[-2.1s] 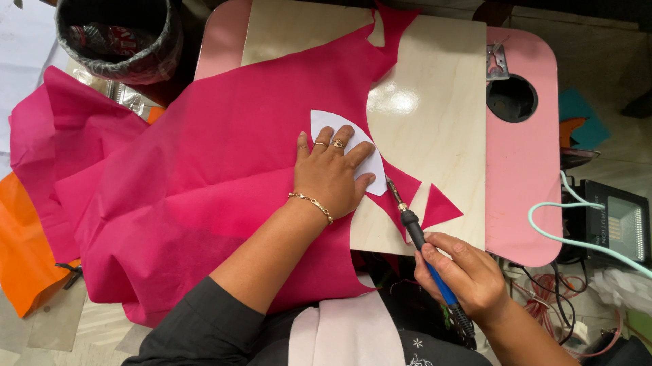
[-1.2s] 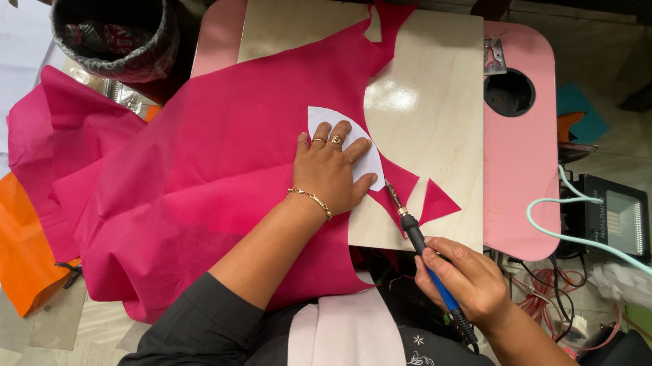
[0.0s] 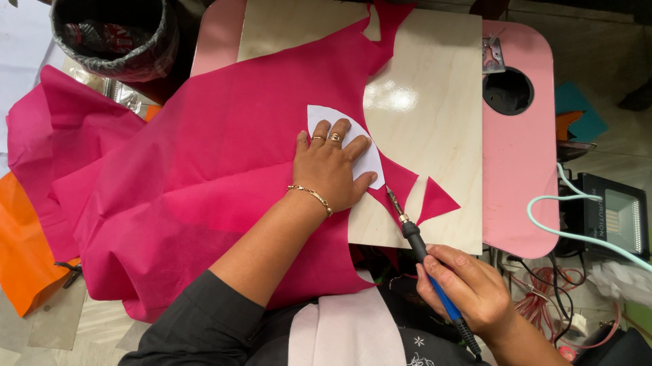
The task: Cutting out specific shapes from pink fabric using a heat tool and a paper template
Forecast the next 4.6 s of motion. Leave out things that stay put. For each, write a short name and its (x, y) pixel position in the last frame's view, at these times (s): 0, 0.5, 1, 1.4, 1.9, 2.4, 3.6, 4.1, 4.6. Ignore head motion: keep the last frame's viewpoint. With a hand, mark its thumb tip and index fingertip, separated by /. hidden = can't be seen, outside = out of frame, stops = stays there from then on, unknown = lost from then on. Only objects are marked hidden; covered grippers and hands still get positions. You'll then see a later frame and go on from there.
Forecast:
blue and black soldering iron: (425, 259) (456, 255) (485, 172) (463, 155) (455, 146) (450, 146) (453, 141) (454, 139) (457, 138)
right hand: (418, 265)/(430, 263) (447, 260)/(458, 253) (504, 172)/(489, 161) (470, 148)/(468, 151) (461, 139)/(453, 143) (456, 138)/(449, 142) (459, 133)/(449, 138) (461, 130)/(456, 136) (463, 130)/(457, 135)

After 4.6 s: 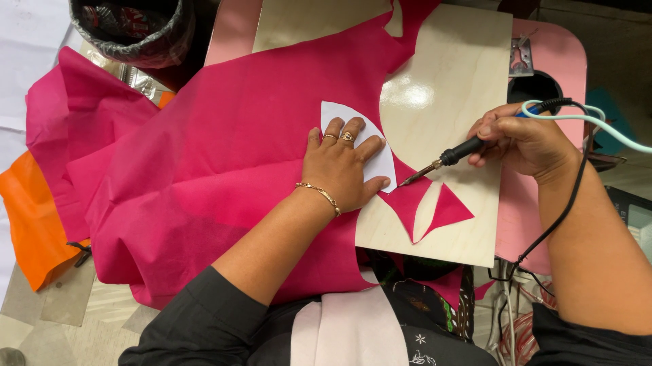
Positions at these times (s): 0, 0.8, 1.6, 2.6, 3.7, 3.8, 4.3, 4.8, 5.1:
blue and black soldering iron: (477, 142) (509, 149) (452, 130) (445, 220) (430, 226) (430, 227) (430, 233) (431, 239) (431, 243)
right hand: (484, 135)/(477, 140) (523, 149)/(516, 145) (405, 165)/(436, 143) (432, 225)/(436, 221) (422, 225)/(425, 223) (421, 226)/(424, 224) (423, 234)/(427, 229) (422, 239)/(427, 236) (425, 243)/(427, 240)

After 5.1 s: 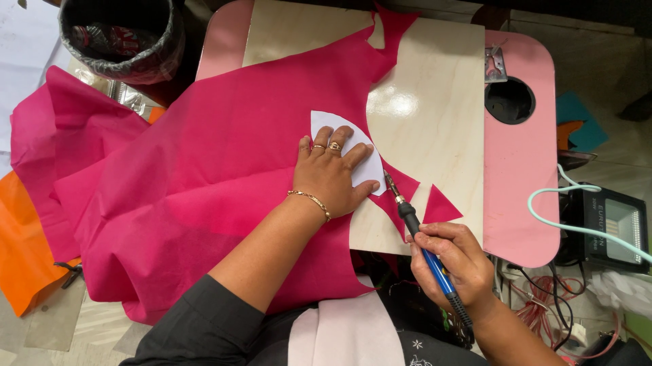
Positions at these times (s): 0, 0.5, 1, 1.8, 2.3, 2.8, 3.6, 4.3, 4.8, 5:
blue and black soldering iron: (422, 241) (421, 247) (423, 259) (426, 132) (426, 123) (424, 211) (417, 228) (418, 234) (418, 242) (419, 245)
right hand: (416, 241)/(418, 238) (415, 249)/(419, 245) (418, 260)/(422, 257) (390, 159)/(414, 139) (388, 160)/(415, 132) (411, 213)/(414, 207) (408, 225)/(410, 222) (409, 234)/(411, 227) (409, 241)/(412, 233) (410, 243)/(412, 236)

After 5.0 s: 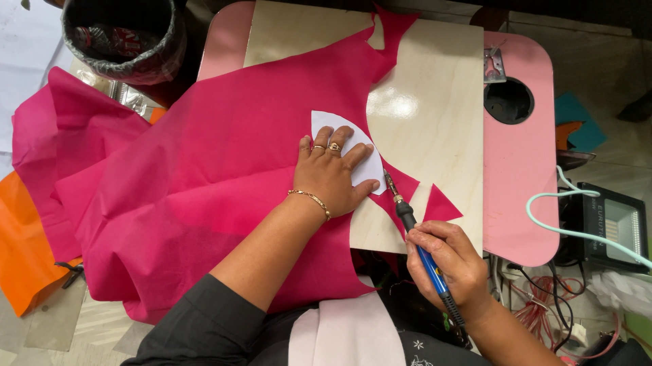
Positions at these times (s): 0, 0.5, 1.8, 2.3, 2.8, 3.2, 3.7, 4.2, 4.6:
blue and black soldering iron: (419, 242) (420, 248) (435, 149) (437, 187) (481, 216) (412, 228) (375, 221) stops
left hand: (377, 184)/(366, 150) (377, 182)/(366, 150) (373, 182)/(366, 149) (373, 181)/(366, 150) (346, 158)/(358, 155) (338, 160)/(357, 152) (339, 156)/(355, 148) stops
right hand: (410, 240)/(412, 234) (410, 248)/(413, 241) (393, 170)/(423, 154) (393, 206)/(426, 188) (473, 222)/(479, 215) (405, 232)/(410, 226) (367, 224)/(370, 214) stops

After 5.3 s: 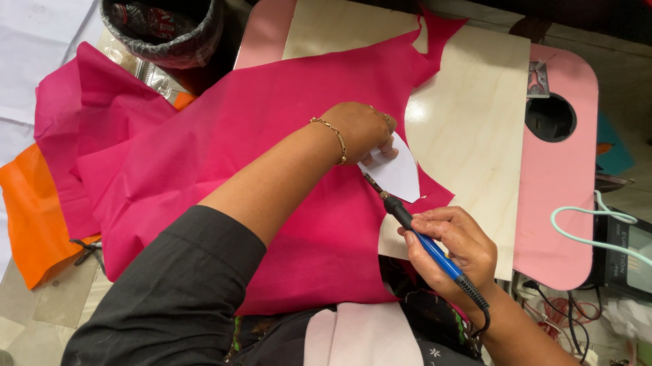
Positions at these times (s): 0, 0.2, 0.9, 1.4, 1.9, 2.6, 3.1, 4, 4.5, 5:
blue and black soldering iron: (417, 231) (418, 232) (430, 233) (429, 236) (419, 230) (426, 237) (435, 236) (447, 231) stops
left hand: (373, 157)/(386, 152) (373, 157)/(385, 148) (368, 157)/(384, 155) (368, 163)/(386, 157) (364, 166)/(385, 156) (364, 165)/(383, 156) (369, 171)/(381, 159) stops
right hand: (408, 233)/(414, 225) (409, 234)/(415, 226) (422, 237)/(426, 227) (421, 238)/(425, 229) (410, 232)/(415, 224) (416, 237)/(419, 231) (427, 240)/(429, 231) (439, 240)/(443, 229) (442, 239)/(447, 231) (444, 239)/(449, 229)

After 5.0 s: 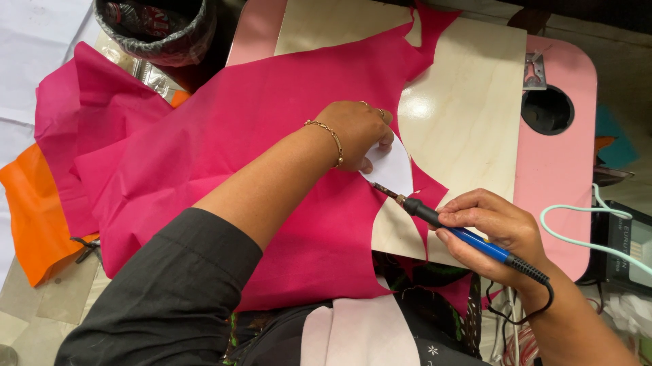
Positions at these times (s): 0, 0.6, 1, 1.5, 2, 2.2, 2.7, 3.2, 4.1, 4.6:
blue and black soldering iron: (445, 224) (454, 223) (457, 223) (461, 225) (465, 225) (465, 226) (469, 226) (474, 226) (472, 222) (476, 225)
left hand: (366, 170)/(382, 153) (368, 175)/(379, 151) (368, 175)/(380, 151) (370, 176)/(379, 151) (374, 178)/(379, 153) (376, 179)/(381, 152) (376, 180)/(381, 153) (376, 180)/(382, 152) (379, 180)/(385, 152) (384, 185)/(385, 153)
right hand: (438, 233)/(443, 223) (450, 233)/(450, 224) (450, 235)/(452, 225) (454, 237)/(455, 226) (458, 239)/(460, 225) (460, 238)/(460, 226) (463, 239)/(462, 226) (472, 241)/(469, 228) (468, 237)/(466, 226) (474, 238)/(472, 229)

